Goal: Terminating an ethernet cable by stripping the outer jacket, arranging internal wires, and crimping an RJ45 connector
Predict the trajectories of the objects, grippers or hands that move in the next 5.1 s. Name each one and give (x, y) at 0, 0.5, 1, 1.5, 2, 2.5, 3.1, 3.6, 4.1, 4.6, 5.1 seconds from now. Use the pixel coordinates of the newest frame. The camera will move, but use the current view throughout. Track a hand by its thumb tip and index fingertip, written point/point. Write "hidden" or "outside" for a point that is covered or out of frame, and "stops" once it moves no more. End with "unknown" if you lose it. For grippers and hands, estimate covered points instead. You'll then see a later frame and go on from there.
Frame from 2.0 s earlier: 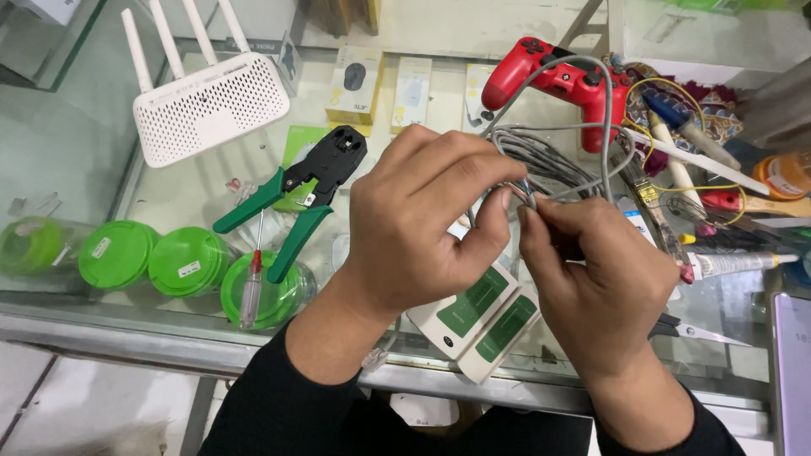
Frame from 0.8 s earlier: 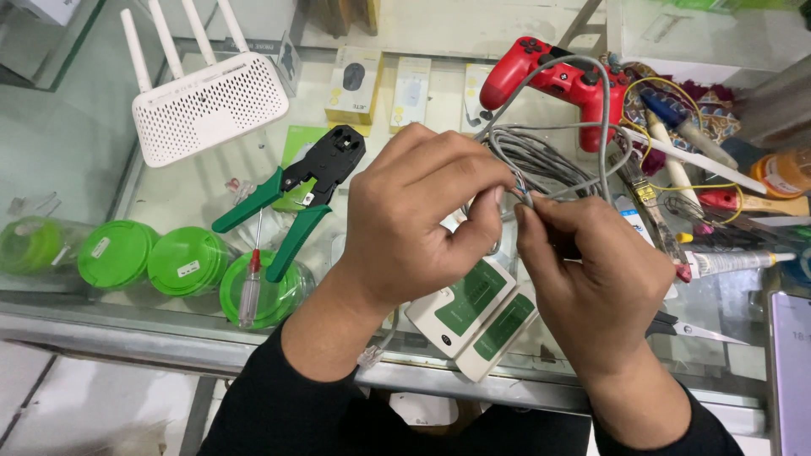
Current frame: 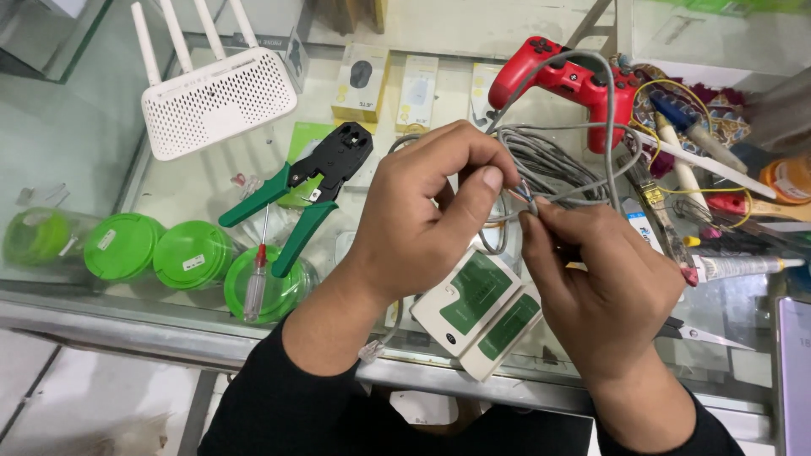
left hand: (492, 173)/(509, 185) (524, 198)/(524, 186) (510, 194)/(511, 190) (519, 187)/(523, 179) (523, 186)/(525, 178) (517, 189)/(518, 189) (519, 189)/(520, 186) (536, 194)/(539, 177) (533, 192)/(534, 186) (508, 182)/(511, 194) (500, 171)/(496, 181)
right hand: (533, 214)/(545, 220) (543, 212)/(554, 213) (515, 228)/(497, 226) (517, 217)/(505, 225) (514, 212)/(499, 213) (517, 218)/(506, 217) (522, 216)/(513, 210) (528, 212)/(516, 214) (521, 213)/(512, 214) (513, 217)/(504, 218) (502, 212)/(496, 202)

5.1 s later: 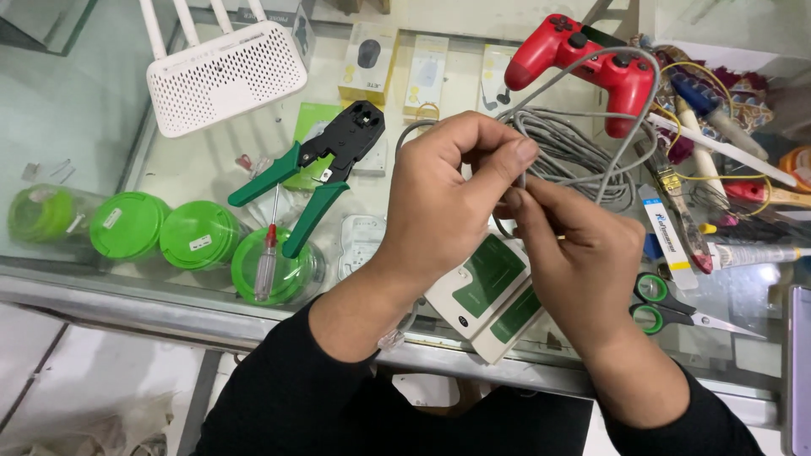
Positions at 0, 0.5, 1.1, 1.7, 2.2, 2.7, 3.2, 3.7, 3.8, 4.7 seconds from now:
grey ethernet cable: (565, 149) (564, 149) (572, 150) (568, 150) (566, 161) (553, 166) (589, 161) (586, 130) (588, 130) (557, 132)
green-handled crimping tool: (322, 162) (322, 162) (322, 162) (322, 162) (322, 162) (316, 172) (282, 141) (587, 226) (599, 229) (597, 261)
clear and red screwdriver: (269, 253) (269, 253) (269, 253) (269, 253) (269, 253) (270, 256) (272, 258) (270, 283) stops
left hand: (529, 147)/(523, 159) (541, 158)/(530, 177) (527, 149)/(550, 144) (542, 163)/(541, 173) (482, 108)/(506, 70) (350, 241)/(268, 153) (277, 188)/(245, 119) (480, 226)/(538, 143) (496, 217)/(562, 146) (495, 220)/(533, 187)
right hand: (524, 192)/(517, 182) (532, 186)/(517, 212) (536, 181)/(516, 183) (532, 187)/(522, 201) (543, 187)/(510, 194) (556, 178)/(524, 192) (562, 179)/(535, 180) (581, 189)/(574, 179) (575, 190)/(572, 173) (558, 211)/(560, 199)

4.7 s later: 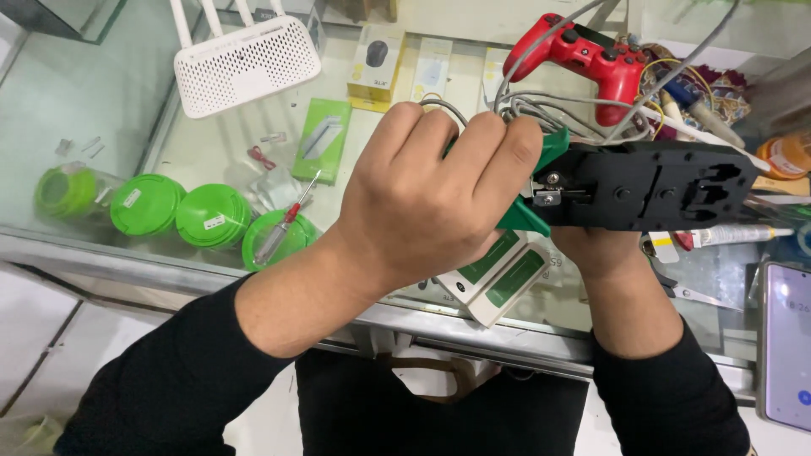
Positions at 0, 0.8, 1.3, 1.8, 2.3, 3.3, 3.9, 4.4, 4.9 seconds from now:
left hand: (480, 144)/(512, 122) (508, 134)/(512, 129) (513, 132)/(511, 129) (502, 128)/(501, 128) (500, 132)/(502, 129) (499, 133)/(509, 125) (481, 139)/(508, 128) (489, 134)/(507, 126) (495, 133)/(504, 125)
right hand: (545, 183)/(548, 172) (538, 190)/(540, 181) (532, 191)/(534, 183) (527, 196)/(529, 189) (524, 200)/(527, 193) (518, 205)/(522, 200) (516, 208)/(520, 205) (514, 214)/(519, 210) (512, 216)/(516, 212)

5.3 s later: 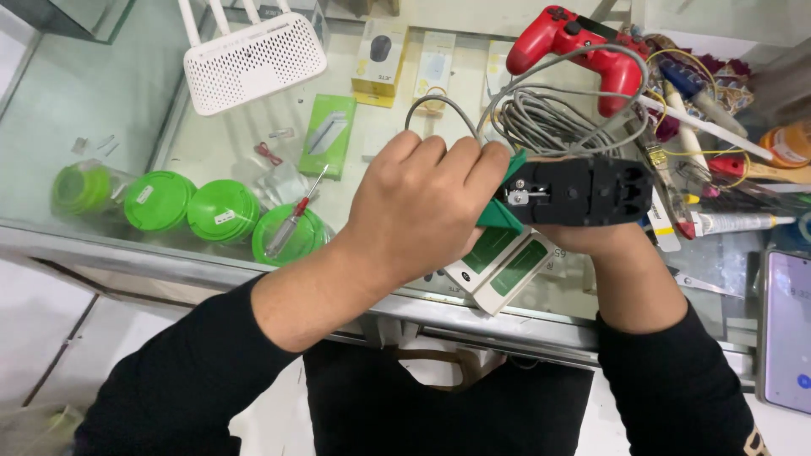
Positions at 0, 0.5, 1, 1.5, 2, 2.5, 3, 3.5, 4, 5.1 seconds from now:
grey ethernet cable: (547, 122) (546, 116) (548, 114) (552, 114) (553, 118) (552, 108) (562, 104) (568, 102) (560, 122) (558, 94)
green-handled crimping tool: (530, 193) (518, 197) (518, 195) (522, 192) (527, 181) (344, 102) (340, 121) (348, 124) stops
clear RJ45 connector: hidden hidden hidden hidden hidden (464, 179) (464, 179) (464, 179) (464, 179) (512, 98)
left hand: (452, 182)/(486, 155) (451, 211)/(475, 164) (452, 208)/(475, 165) (449, 197)/(476, 166) (460, 198)/(486, 146) (362, 138)/(314, 85) (363, 143)/(309, 101) (367, 147)/(317, 109) (332, 157)/(334, 148) (502, 109)/(517, 93)
right hand: (519, 202)/(526, 200) (532, 212)/(545, 211) (528, 212)/(543, 212) (536, 210)/(549, 205) (523, 210)/(531, 191) (529, 150)/(518, 153) (545, 122)/(536, 123) (550, 123)/(539, 124) (651, 71)/(621, 75) (553, 128)/(555, 129)

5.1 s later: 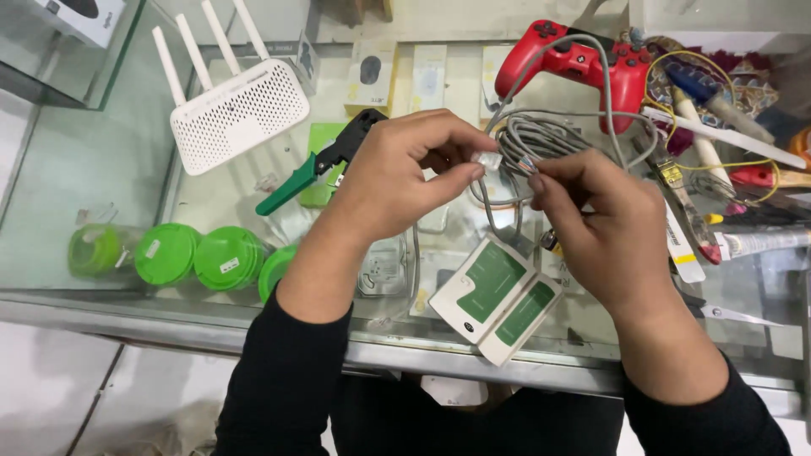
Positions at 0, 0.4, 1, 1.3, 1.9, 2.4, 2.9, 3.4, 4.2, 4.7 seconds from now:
clear RJ45 connector: (488, 161) (489, 165) (484, 169) (483, 169) (484, 172) (490, 181) stops
left hand: (480, 168)/(495, 152) (483, 172)/(494, 157) (478, 174)/(488, 160) (480, 176)/(486, 162) (480, 179)/(487, 162) (485, 187)/(495, 170) (487, 190)/(501, 177) (482, 184)/(499, 171) (486, 188)/(496, 176) (489, 188)/(498, 175)
right hand: (541, 178)/(543, 179) (531, 180)/(534, 172) (521, 182)/(531, 181) (519, 182)/(529, 181) (514, 183)/(524, 182) (512, 187)/(519, 182) (513, 203)/(506, 181) (512, 212)/(500, 181) (518, 208)/(544, 166) (517, 199)/(538, 172)

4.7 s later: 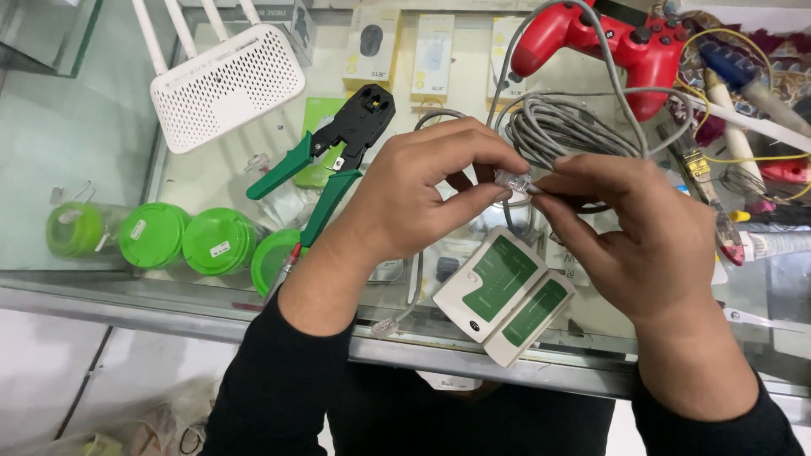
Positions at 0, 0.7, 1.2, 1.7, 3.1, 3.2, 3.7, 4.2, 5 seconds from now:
grey ethernet cable: (563, 134) (563, 135) (562, 135) (562, 136) (563, 135) (563, 135) (569, 140) (573, 149) (574, 146)
clear RJ45 connector: (513, 181) (512, 183) (511, 184) (512, 189) (518, 188) (518, 188) (531, 193) (535, 183) (543, 191)
left hand: (510, 185)/(523, 171) (510, 190)/(524, 172) (511, 190)/(521, 173) (515, 197)/(520, 179) (519, 194)/(528, 175) (519, 195)/(527, 177) (531, 204)/(546, 178) (525, 187)/(552, 175) (537, 196)/(561, 191)
right hand: (538, 196)/(565, 167) (538, 198)/(566, 169) (540, 200)/(569, 168) (537, 201)/(577, 167) (542, 206)/(582, 147) (542, 204)/(585, 145) (543, 207)/(535, 196) (549, 206)/(545, 225) (551, 213)/(546, 234)

